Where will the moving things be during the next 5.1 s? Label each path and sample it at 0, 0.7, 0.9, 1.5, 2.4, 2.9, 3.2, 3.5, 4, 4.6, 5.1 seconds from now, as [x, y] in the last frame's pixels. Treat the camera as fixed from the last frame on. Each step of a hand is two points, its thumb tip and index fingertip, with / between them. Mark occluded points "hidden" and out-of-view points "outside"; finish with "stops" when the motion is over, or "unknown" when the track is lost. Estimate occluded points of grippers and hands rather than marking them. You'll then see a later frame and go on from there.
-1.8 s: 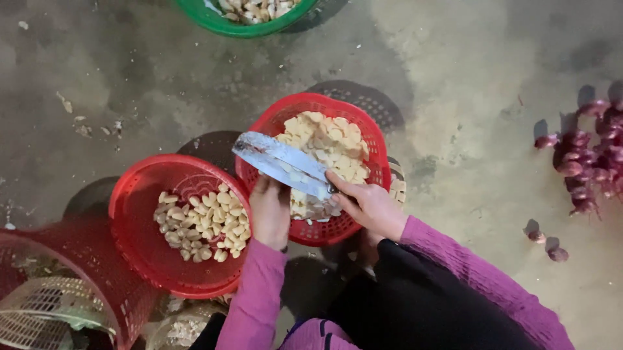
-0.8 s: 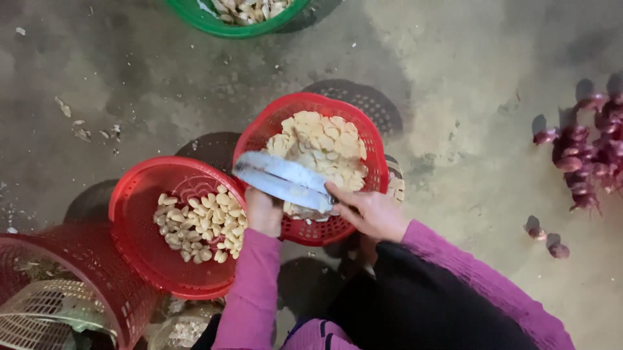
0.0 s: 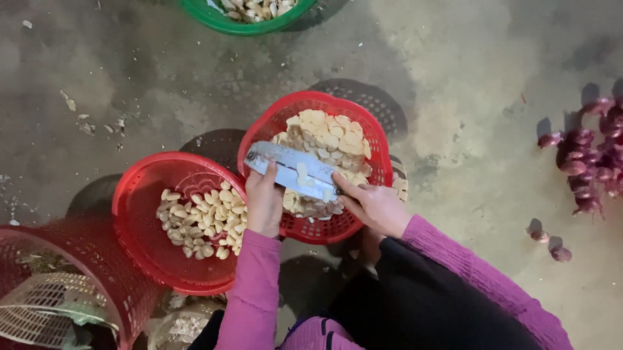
wide metal slicing knife: [297, 173] [301, 168] [308, 158] [296, 167] [300, 152] [300, 167] [302, 162] [298, 172] [299, 160] [297, 168] [262, 231]
peeled garlic clove: hidden hidden hidden [235, 176] [307, 181] hidden hidden hidden hidden hidden hidden
left hand: [269, 165]/[265, 154] [278, 169]/[264, 156] [237, 182]/[231, 174] [234, 181]/[227, 171] [296, 174]/[294, 167] [279, 164]/[278, 157] [274, 157]/[279, 152] [266, 159]/[262, 150] [265, 137]/[262, 133] [245, 170]/[245, 166] [228, 168]/[232, 163]
right hand: [344, 202]/[335, 177] [347, 199]/[338, 174] [352, 194]/[345, 168] [346, 204]/[335, 180] [345, 191]/[338, 165] [348, 200]/[338, 174] [348, 195]/[340, 169] [346, 199]/[337, 176] [341, 189]/[333, 166] [356, 202]/[344, 176] [340, 284]/[330, 230]

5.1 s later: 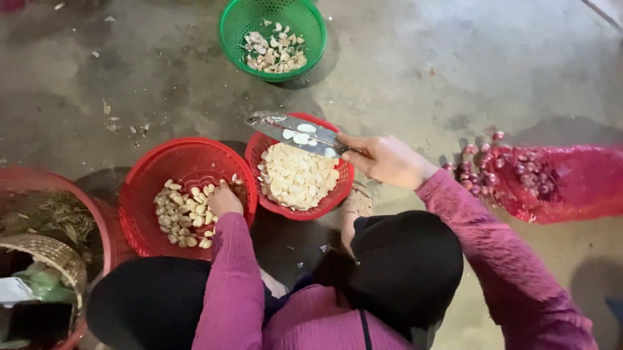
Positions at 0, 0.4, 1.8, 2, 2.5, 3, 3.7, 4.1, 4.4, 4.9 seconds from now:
wide metal slicing knife: [302, 135] [305, 148] [298, 160] [289, 164] [293, 166] [293, 170] [290, 174] [303, 174] [298, 178] [289, 174]
left hand: [225, 187]/[227, 187] [242, 174]/[243, 173] [285, 178]/[286, 174] [267, 176]/[267, 171] [277, 168]/[275, 176] [272, 164]/[266, 161] [270, 171]/[260, 164] [268, 186]/[264, 173] [205, 215]/[194, 209] [220, 167]/[214, 160]
right hand: [348, 157]/[338, 141] [361, 191]/[351, 167] [325, 197]/[322, 184] [319, 201]/[314, 183] [322, 198]/[319, 181] [321, 201]/[319, 183] [319, 205]/[317, 187] [324, 208]/[325, 196] [317, 211]/[317, 197] [315, 207]/[312, 195]

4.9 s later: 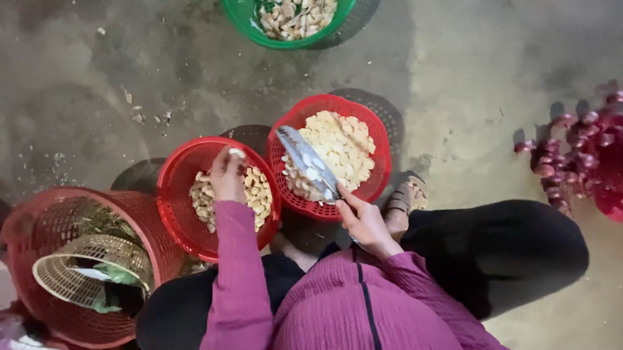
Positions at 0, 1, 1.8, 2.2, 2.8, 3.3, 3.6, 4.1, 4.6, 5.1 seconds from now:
wide metal slicing knife: [310, 165] [299, 165] [296, 167] [303, 164] [304, 166] [302, 168] [317, 165] [320, 166] [298, 165] [307, 152]
peeled garlic clove: hidden hidden hidden hidden hidden hidden hidden hidden [264, 158] [300, 169]
left hand: [237, 154]/[229, 146] [281, 162]/[288, 158] [278, 163]/[284, 157] [279, 157]/[279, 152] [279, 149]/[279, 149] [284, 150]/[275, 143] [300, 155]/[291, 149] [231, 184]/[229, 184] [264, 163]/[261, 156] [294, 171]/[294, 165]
right hand: [340, 207]/[338, 189] [333, 204]/[327, 184] [331, 205]/[326, 186] [332, 204]/[328, 184] [336, 202]/[334, 178] [335, 205]/[333, 181] [342, 203]/[343, 185] [340, 206]/[342, 189] [329, 204]/[325, 183] [336, 194]/[333, 172]

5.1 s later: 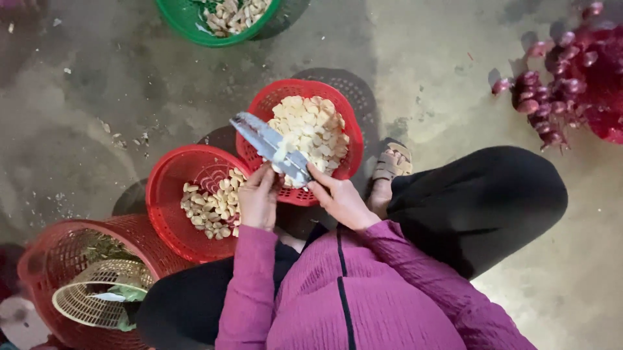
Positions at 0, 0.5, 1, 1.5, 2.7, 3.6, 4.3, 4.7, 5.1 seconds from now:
wide metal slicing knife: [275, 152] [272, 159] [271, 164] [272, 167] [300, 152] [266, 161] [266, 151] [267, 150] [270, 156]
left hand: [271, 171]/[269, 166] [264, 171]/[260, 162] [242, 156]/[250, 151] [247, 153]/[244, 149] [219, 176]/[210, 173] [235, 161]/[229, 156] [259, 166]/[258, 154] [262, 168]/[258, 158] [247, 158]/[250, 159]
right hand: [313, 188]/[307, 167] [310, 195]/[304, 176] [311, 197]/[305, 176] [313, 198]/[306, 175] [329, 193]/[331, 177] [306, 198]/[301, 179] [305, 189]/[299, 169] [304, 191]/[297, 170] [309, 189]/[305, 168]

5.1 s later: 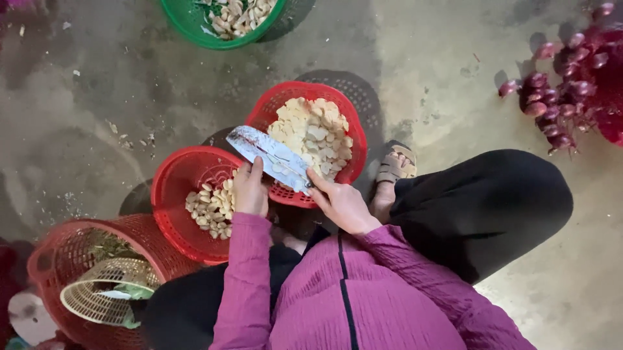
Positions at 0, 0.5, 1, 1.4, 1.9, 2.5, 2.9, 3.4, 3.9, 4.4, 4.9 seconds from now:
wide metal slicing knife: [274, 160] [272, 166] [271, 169] [283, 167] [295, 171] [259, 174] [265, 161] [270, 160] [260, 177] [271, 163] [271, 167]
left hand: [250, 163]/[254, 164] [255, 161]/[249, 158] [254, 162]/[250, 163] [271, 157]/[264, 154] [219, 199]/[217, 200] [245, 165]/[242, 164] [260, 175]/[253, 169] [265, 177]/[263, 168] [256, 166]/[256, 161] [249, 163]/[253, 173] [247, 159]/[249, 163]
right hand: [312, 194]/[308, 173] [312, 195]/[307, 172] [312, 198]/[306, 175] [320, 201]/[318, 178] [322, 205]/[321, 185] [302, 204]/[294, 182] [305, 197]/[299, 176] [307, 195]/[301, 177] [302, 207]/[296, 189] [308, 194]/[304, 173] [310, 197]/[304, 175]

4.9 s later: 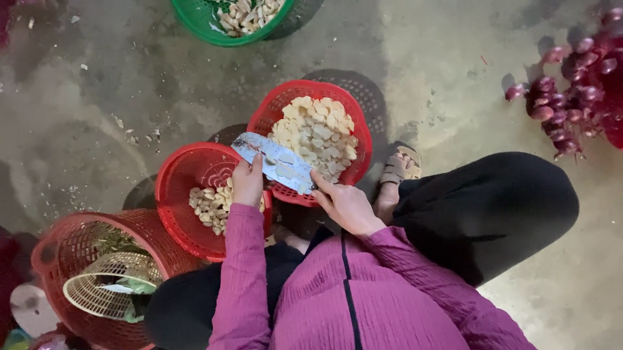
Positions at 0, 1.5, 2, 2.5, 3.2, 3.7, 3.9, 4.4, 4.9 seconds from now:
wide metal slicing knife: [278, 164] [292, 158] [269, 163] [266, 165] [272, 162] [273, 157] [276, 160] [273, 162] [276, 167]
left hand: [254, 155]/[255, 159] [236, 183]/[228, 189] [256, 162]/[252, 159] [253, 164]/[249, 158] [266, 166]/[256, 156] [239, 151]/[254, 142] [251, 158]/[253, 153] [254, 154]/[248, 148] [270, 154]/[257, 149]
right hand: [318, 195]/[312, 173] [322, 193]/[321, 175] [310, 195]/[302, 177] [306, 198]/[299, 178] [310, 197]/[304, 178] [313, 191]/[307, 169] [313, 192]/[307, 171] [312, 193]/[308, 172] [315, 198]/[313, 179]

